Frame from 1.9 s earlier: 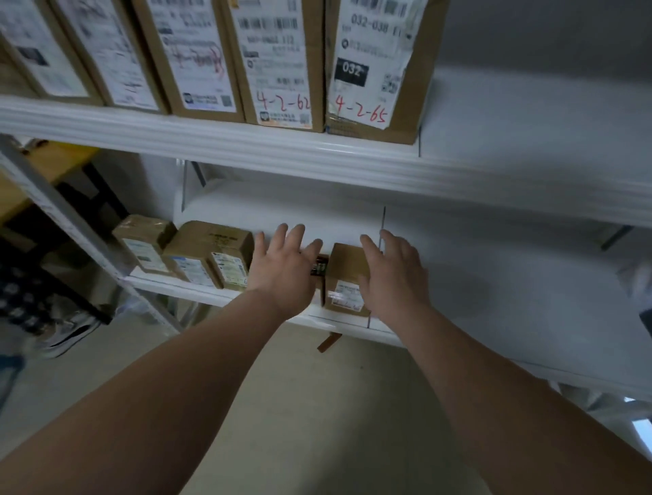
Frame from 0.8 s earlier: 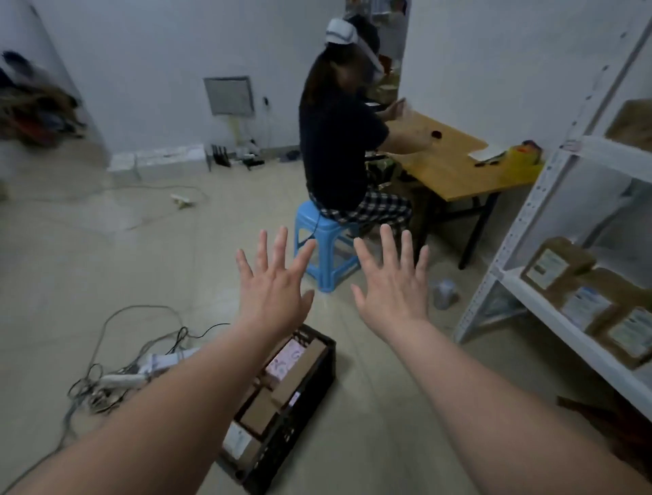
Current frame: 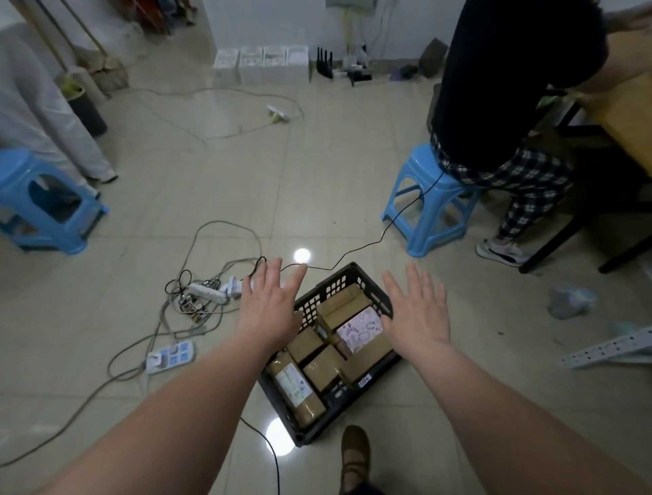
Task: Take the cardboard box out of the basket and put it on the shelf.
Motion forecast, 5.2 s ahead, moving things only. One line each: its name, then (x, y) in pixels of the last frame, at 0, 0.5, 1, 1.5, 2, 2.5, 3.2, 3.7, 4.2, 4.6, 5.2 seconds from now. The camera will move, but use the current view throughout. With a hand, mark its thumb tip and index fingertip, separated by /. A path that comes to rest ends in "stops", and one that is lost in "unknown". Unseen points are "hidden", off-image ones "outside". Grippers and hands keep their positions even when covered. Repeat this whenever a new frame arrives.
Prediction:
long narrow cardboard box marked 4-1-27: (367, 357) (367, 357) (367, 357) (367, 357) (378, 345) (363, 323) (410, 250) (474, 232) (630, 365) outside hidden
left hand: (303, 305)/(302, 257) (309, 267)/(312, 230) (311, 269)/(328, 248) (328, 320)/(348, 305) (330, 330)/(349, 316) (346, 305)/(354, 293) (402, 241)/(413, 249) (454, 254)/(486, 211) (607, 357)/(651, 333) unknown
right hand: (381, 309)/(386, 264) (375, 277)/(387, 245) (365, 314)/(392, 301) (360, 334)/(383, 328) (359, 345)/(385, 334) (360, 319)/(391, 324) (411, 254)/(439, 257) (516, 227)/(515, 232) outside unknown

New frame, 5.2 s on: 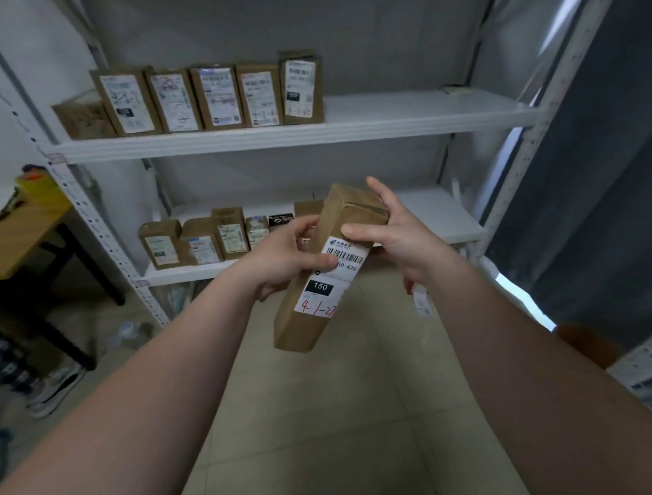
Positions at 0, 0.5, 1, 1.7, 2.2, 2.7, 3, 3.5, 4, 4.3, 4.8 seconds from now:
long narrow cardboard box marked 4-1-27: (328, 267) (366, 242) (383, 221) (365, 215) (358, 218) (359, 217) (358, 217) (358, 214) (363, 204) (363, 204) hidden
left hand: (335, 264)/(330, 224) (356, 230)/(356, 205) (336, 207)/(339, 199) (336, 216)/(336, 206) (333, 223)/(336, 211) (337, 218)/(335, 207) (337, 215)/(335, 203) (336, 202)/(334, 194) (315, 188)/(309, 170) (260, 234)/(246, 208) (110, 454)/(30, 434)
right hand: (340, 232)/(363, 181) (362, 222)/(366, 191) (378, 204)/(385, 181) (368, 197)/(366, 180) (364, 199)/(357, 181) (371, 193)/(361, 175) (371, 193)/(360, 175) (370, 188)/(363, 173) (334, 179)/(330, 164) (285, 210)/(276, 188) (152, 387)/(106, 352)

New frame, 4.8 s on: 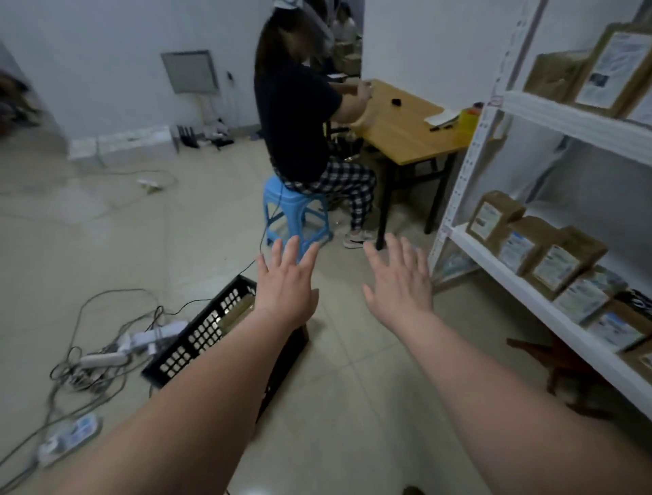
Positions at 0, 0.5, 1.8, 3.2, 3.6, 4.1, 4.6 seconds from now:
flat taped cardboard box with red writing: hidden (269, 340) (269, 340) (275, 334) (267, 326) (240, 296) (219, 262)
left hand: (318, 282)/(313, 234) (183, 305)/(168, 265) (184, 284)/(186, 259) (264, 361)/(261, 336) (255, 345)/(252, 336) (223, 309)/(231, 303) (183, 269)/(206, 267)
right hand: (362, 279)/(368, 235) (242, 286)/(239, 247) (235, 277)/(237, 259) (269, 351)/(275, 342) (266, 335)/(273, 326) (249, 305)/(265, 301) (223, 254)/(238, 264)

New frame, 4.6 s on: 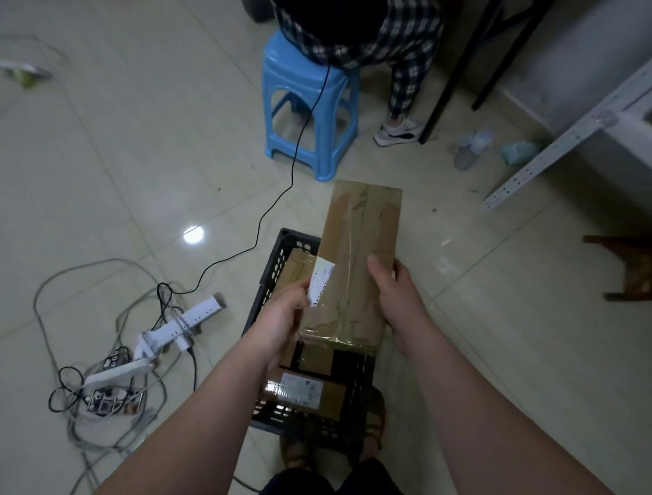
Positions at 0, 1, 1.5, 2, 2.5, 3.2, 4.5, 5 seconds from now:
flat taped cardboard box with red writing: (352, 265) outside outside hidden hidden hidden hidden hidden
left hand: (312, 312)/(334, 281) outside/(644, 215) outside unknown
right hand: (367, 254)/(376, 255) outside outside unknown

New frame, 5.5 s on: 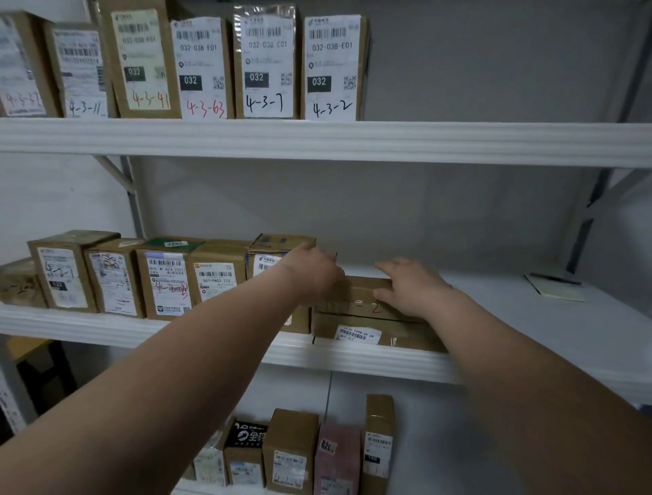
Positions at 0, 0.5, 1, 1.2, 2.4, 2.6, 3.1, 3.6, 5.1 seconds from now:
flat taped cardboard box with red writing: (377, 314) (375, 328) stops
left hand: (323, 279)/(337, 271) (266, 247)/(283, 207) (112, 307)/(104, 215) (42, 347)/(22, 250) unknown
right hand: (373, 289)/(375, 259) (324, 250)/(338, 211) (191, 291)/(209, 213) (136, 326)/(151, 241) unknown

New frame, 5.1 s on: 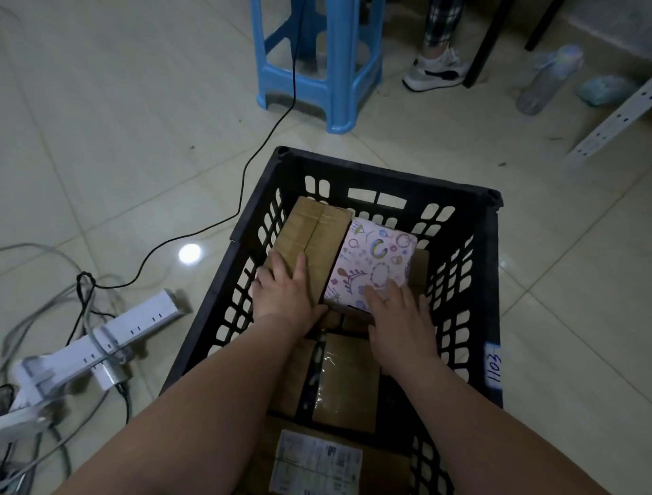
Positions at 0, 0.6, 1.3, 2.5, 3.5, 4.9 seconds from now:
cardboard box marked 4-2-47: (309, 245) (316, 252) (333, 234) hidden hidden hidden
left hand: (328, 300)/(299, 246) (345, 300)/(308, 242) (327, 265)/(307, 220) unknown
right hand: (370, 319)/(368, 278) (397, 311)/(395, 275) (385, 263)/(393, 251) unknown

